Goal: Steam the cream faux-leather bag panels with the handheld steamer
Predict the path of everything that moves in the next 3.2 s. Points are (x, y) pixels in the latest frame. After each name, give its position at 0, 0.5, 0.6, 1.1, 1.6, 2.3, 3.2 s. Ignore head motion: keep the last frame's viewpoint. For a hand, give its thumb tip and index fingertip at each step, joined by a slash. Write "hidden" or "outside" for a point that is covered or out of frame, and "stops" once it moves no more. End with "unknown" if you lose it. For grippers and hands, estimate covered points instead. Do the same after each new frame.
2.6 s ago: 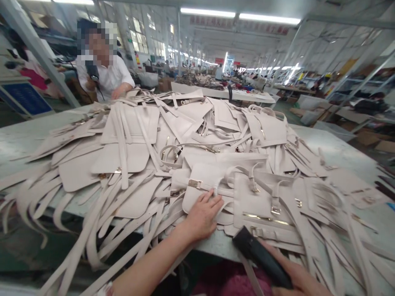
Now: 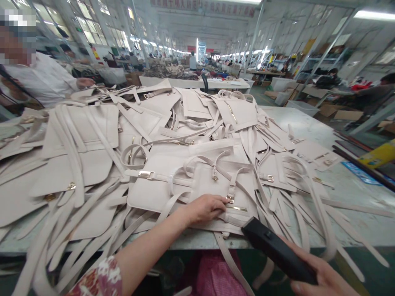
black handheld steamer: (278, 251) (250, 234) (267, 230) (269, 241) (274, 200) (254, 184) (252, 184)
left hand: (222, 213)/(231, 215) (215, 217)/(232, 214) (215, 216)/(232, 213) (211, 222)/(221, 206) (241, 223)/(246, 203) (234, 218)/(235, 196) (236, 222)/(234, 198)
right hand: (297, 281)/(273, 240) (263, 265)/(247, 221) (273, 257)/(264, 220) (279, 268)/(269, 234) (268, 199)/(267, 184) (248, 178)/(250, 168) (247, 182)/(248, 170)

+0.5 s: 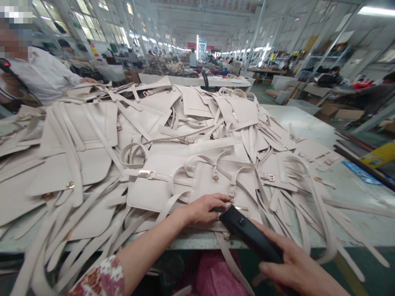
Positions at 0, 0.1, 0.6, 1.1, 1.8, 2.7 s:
black handheld steamer: (252, 235) (269, 231) (270, 242) (276, 200) (255, 183) (253, 184)
left hand: (216, 217)/(233, 214) (216, 216)/(233, 213) (211, 222)/(222, 207) (242, 224)/(247, 203) (235, 218)/(236, 195) (237, 222)/(235, 197)
right hand: (265, 267)/(248, 221) (275, 259)/(265, 220) (281, 269)/(270, 234) (270, 199)/(268, 184) (249, 178)/(251, 167) (248, 181)/(249, 169)

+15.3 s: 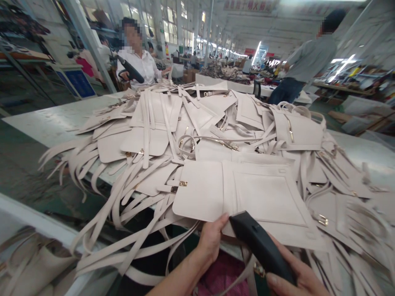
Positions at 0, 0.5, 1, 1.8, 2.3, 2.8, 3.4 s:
black handheld steamer: (262, 246) (259, 228) (266, 242) (260, 244) (260, 248) (252, 240) (243, 231)
left hand: (226, 214)/(226, 207) (225, 215)/(223, 205) (225, 215)/(222, 205) (226, 221)/(222, 219) (225, 221)/(224, 218) (219, 221)/(217, 219) (218, 216)/(218, 216)
right hand: (270, 267)/(261, 232) (263, 247)/(264, 220) (268, 264)/(269, 232) (261, 263)/(261, 232) (262, 267)/(261, 235) unknown

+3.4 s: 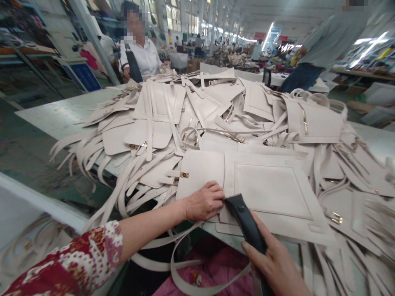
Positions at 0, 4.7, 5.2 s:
black handheld steamer: (247, 226) hidden (284, 217)
cream faux-leather bag panel with straps: (242, 191) (254, 215) (262, 225)
left hand: (221, 211)/(221, 211) (258, 228)/(253, 209) (282, 247)/(275, 223)

